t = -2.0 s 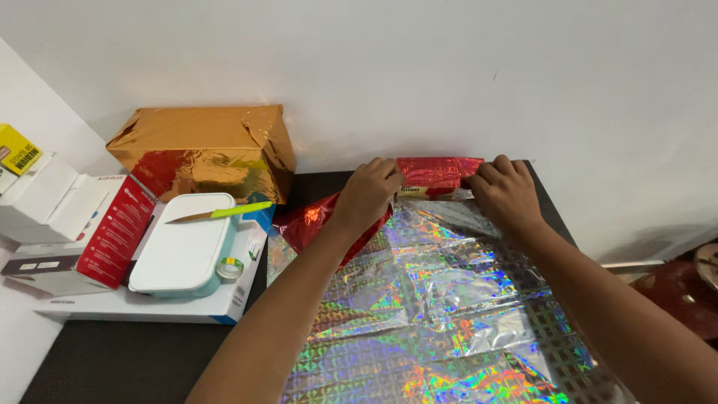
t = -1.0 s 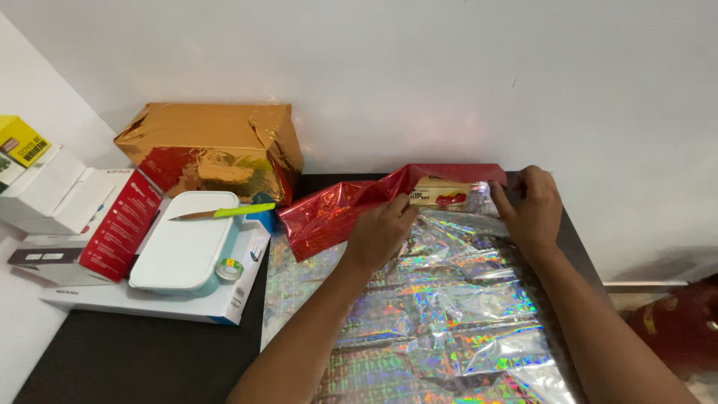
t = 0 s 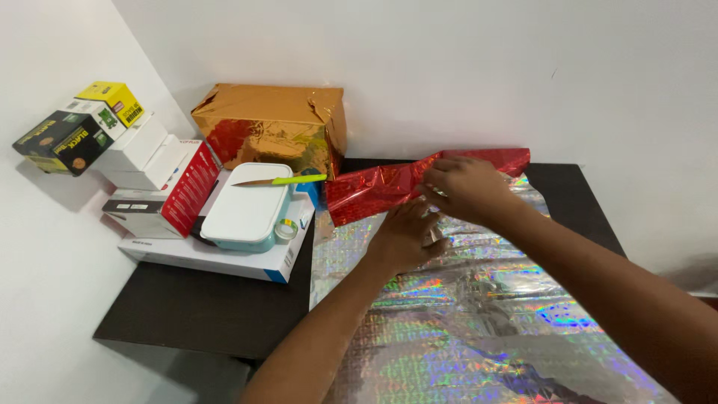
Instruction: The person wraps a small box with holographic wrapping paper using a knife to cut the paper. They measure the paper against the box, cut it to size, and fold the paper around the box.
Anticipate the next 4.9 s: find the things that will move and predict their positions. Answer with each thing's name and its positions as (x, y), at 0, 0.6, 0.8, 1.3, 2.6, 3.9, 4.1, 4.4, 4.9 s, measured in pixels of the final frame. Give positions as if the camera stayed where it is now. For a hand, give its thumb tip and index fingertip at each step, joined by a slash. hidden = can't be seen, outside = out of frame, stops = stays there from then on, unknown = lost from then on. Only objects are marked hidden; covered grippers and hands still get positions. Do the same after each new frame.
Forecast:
holographic wrapping paper with red back: (471, 292) (451, 287) (452, 289) (451, 292) (430, 287) (501, 307) (502, 303) (517, 306) (511, 299)
knife with green handle: (279, 181) (277, 175) (317, 173) (506, 152) (518, 163) (569, 214) (540, 235) (553, 224) (568, 235)
cream Mini Elegant tape dispenser box: (471, 174) (468, 179) (468, 179) (468, 179) (283, 92) (293, 93) stops
left hand: (448, 246)/(441, 213) (439, 253)/(439, 218) (442, 247)/(439, 213) (438, 208)/(427, 179) (275, 104)/(246, 72) (451, 169)/(462, 159) (460, 205)/(461, 190) (464, 228)/(461, 191) (448, 238)/(440, 196)
right hand: (425, 195)/(432, 188) (316, 184)/(304, 171) (354, 180)/(353, 168) (495, 194)/(484, 186) (505, 192)/(495, 188) (580, 255)/(567, 247) (574, 258)/(563, 246) (588, 256)/(574, 241) (601, 266)/(587, 249)

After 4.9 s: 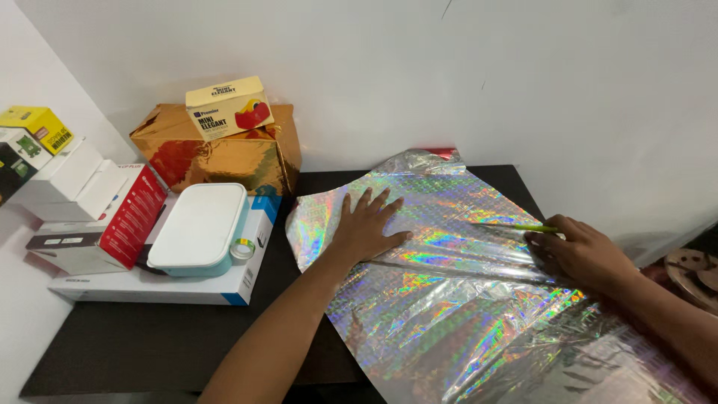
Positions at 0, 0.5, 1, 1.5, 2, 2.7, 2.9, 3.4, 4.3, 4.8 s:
holographic wrapping paper with red back: (471, 292) (473, 281) (480, 285) (471, 280) (489, 277) (501, 290) (502, 291) (486, 281) (451, 260) (453, 258)
knife with green handle: (516, 227) (503, 178) (465, 194) (408, 202) (464, 186) (469, 209) (461, 212) (459, 161) (372, 194) (415, 171)
left hand: (409, 239)/(399, 199) (431, 256)/(422, 213) (579, 389)/(613, 337) (574, 338)/(563, 311) (400, 227)/(388, 199) (407, 215)/(375, 174) (408, 208)/(380, 190) (359, 196)/(353, 204) (335, 201)/(324, 189) (336, 198)/(325, 181)
right hand: (547, 252)/(533, 238) (534, 204)/(513, 189) (477, 234)/(474, 205) (419, 252)/(419, 210) (457, 230)/(467, 201) (467, 250)/(472, 214) (467, 255)/(464, 217) (462, 205)/(462, 182) (388, 207)/(381, 188) (425, 187)/(416, 176)

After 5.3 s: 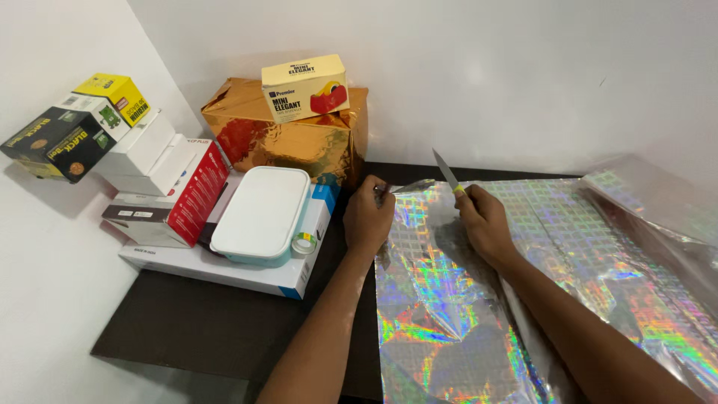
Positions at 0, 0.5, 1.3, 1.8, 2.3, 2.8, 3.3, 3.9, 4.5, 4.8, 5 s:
holographic wrapping paper with red back: (538, 292) (539, 282) (530, 282) (536, 288) (543, 290) (536, 314) (525, 307) stops
knife with green handle: (453, 183) (456, 182) (457, 182) (465, 179) (478, 164) (487, 205) (438, 225) (422, 211) (432, 209) stops
black, white and yellow carton: (77, 127) (77, 127) (77, 127) (77, 127) (77, 127) (77, 127) (74, 117) (155, 88) (62, 112) outside outside
left hand: (390, 192)/(382, 186) (416, 189)/(404, 168) (434, 181)/(422, 180) (434, 210)/(432, 193) (434, 238)/(429, 201) (419, 237)/(425, 201) (71, 138)/(5, 107) (167, 126)/(106, 74) (62, 125)/(33, 101) (145, 121)/(130, 100) (225, 129)/(204, 92)
right hand: (460, 190)/(460, 205) (462, 192)/(456, 190) (460, 191)/(458, 186) (468, 188)/(465, 183) (482, 171)/(479, 166) (490, 214)/(488, 211) (437, 235)/(441, 231) (418, 220)/(424, 225) (427, 218)/(423, 223) stops

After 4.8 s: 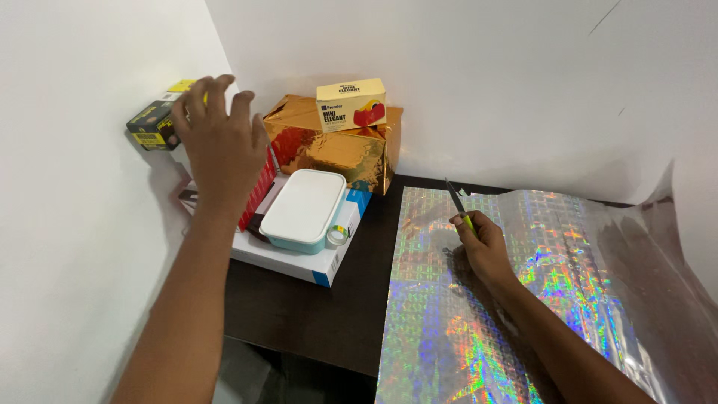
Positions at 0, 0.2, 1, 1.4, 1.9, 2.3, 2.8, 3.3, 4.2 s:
holographic wrapping paper with red back: (544, 297) (544, 297) (544, 297) (544, 297) (544, 297) (544, 297) (544, 297) (544, 297) (534, 323)
knife with green handle: (462, 212) (462, 213) (459, 212) (458, 213) (463, 207) (484, 207) (507, 213) (548, 203) (621, 224)
red and white camera box: (256, 189) (256, 189) (256, 189) (229, 191) (212, 166) (268, 104) (441, 202) (441, 192) (563, 245)
left hand: (250, 119)/(244, 104) (306, 129)/(295, 101) (328, 247)/(276, 202) (250, 202)/(174, 190) (222, 169)/(166, 123) (288, 169)/(213, 125) (464, 238)/(415, 221) (451, 226)/(410, 201) (418, 244)/(407, 196)
right hand: (457, 220)/(453, 226) (457, 222)/(452, 228) (456, 223)/(451, 231) (455, 223)/(451, 230) (460, 217)/(455, 225) (477, 214)/(471, 223) (504, 201)/(497, 206) (528, 210)/(530, 220) (597, 224)/(583, 235)

